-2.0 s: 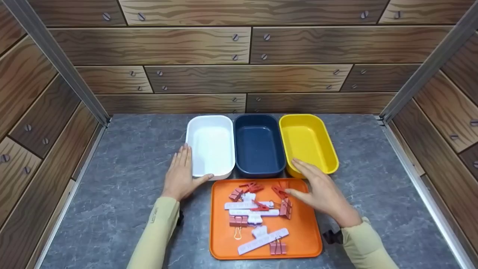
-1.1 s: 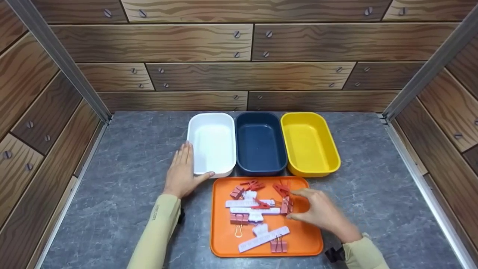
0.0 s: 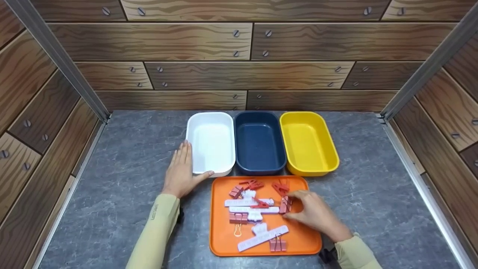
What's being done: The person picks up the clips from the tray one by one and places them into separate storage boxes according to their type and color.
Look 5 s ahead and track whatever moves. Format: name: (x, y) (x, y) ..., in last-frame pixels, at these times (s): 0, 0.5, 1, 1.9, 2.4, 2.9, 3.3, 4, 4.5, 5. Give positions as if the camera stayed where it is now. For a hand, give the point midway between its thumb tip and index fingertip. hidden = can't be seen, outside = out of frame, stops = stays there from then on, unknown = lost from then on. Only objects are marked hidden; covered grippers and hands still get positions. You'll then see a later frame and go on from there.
pink binder clip: (285, 205) (286, 200) (286, 193) (275, 177) (261, 164) (244, 155) (232, 150) (220, 146) (220, 152) (220, 152)
right hand: (289, 207) (291, 203) (291, 196) (282, 180) (267, 168) (251, 159) (239, 155) (226, 152) (224, 142) (230, 140)

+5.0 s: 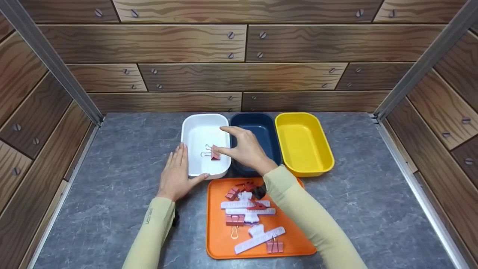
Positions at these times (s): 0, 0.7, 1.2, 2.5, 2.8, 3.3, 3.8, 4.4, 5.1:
right hand: (225, 142) (249, 148) (261, 157) (243, 191) (242, 194) (240, 194) stops

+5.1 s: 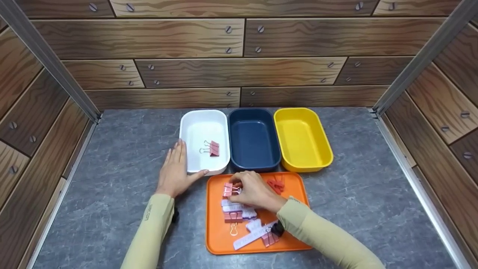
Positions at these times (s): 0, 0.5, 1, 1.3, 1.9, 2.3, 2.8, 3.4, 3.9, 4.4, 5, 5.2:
pink binder clip: (228, 190) (227, 183) (228, 172) (224, 166) (215, 152) (209, 149) (202, 150) (199, 161) stops
right hand: (236, 192) (236, 186) (237, 175) (234, 170) (224, 156) (218, 153) (211, 152) (213, 142) (222, 138) (231, 140) (240, 146) (242, 151)

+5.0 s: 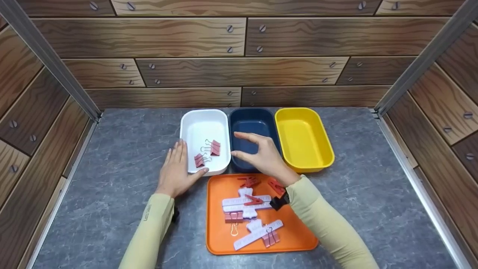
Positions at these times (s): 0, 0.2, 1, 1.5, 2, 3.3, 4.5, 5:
pink binder clip: (270, 238) (270, 238) (270, 238) (270, 238) (271, 238) (280, 225) (284, 218) (289, 215)
right hand: (241, 146) (243, 151) (259, 176) (267, 201) (273, 231) (283, 214) (286, 221) (290, 218)

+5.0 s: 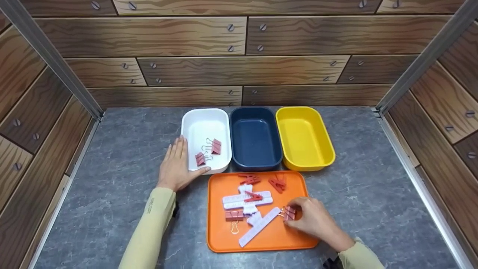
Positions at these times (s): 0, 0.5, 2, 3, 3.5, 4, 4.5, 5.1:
pink binder clip: (290, 214) (297, 206) (275, 181) (253, 155) (233, 135) (217, 126) (202, 140) (202, 140)
right hand: (291, 216) (299, 208) (280, 183) (260, 158) (241, 139) (224, 132) (223, 117) (226, 122)

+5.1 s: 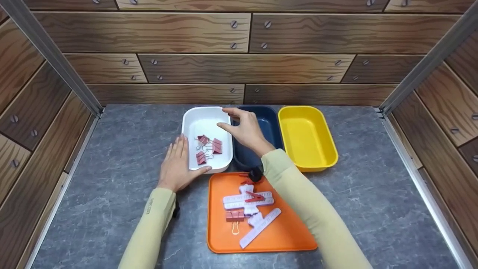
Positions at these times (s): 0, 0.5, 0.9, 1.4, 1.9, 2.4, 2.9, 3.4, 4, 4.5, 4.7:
pink binder clip: (235, 215) (235, 215) (235, 215) (235, 215) (235, 215) (235, 215) (235, 215) (235, 217) (236, 223) (238, 225) (239, 226)
right hand: (228, 121) (234, 127) (239, 136) (240, 158) (242, 182) (244, 200) (244, 216) (241, 220) (240, 226) stops

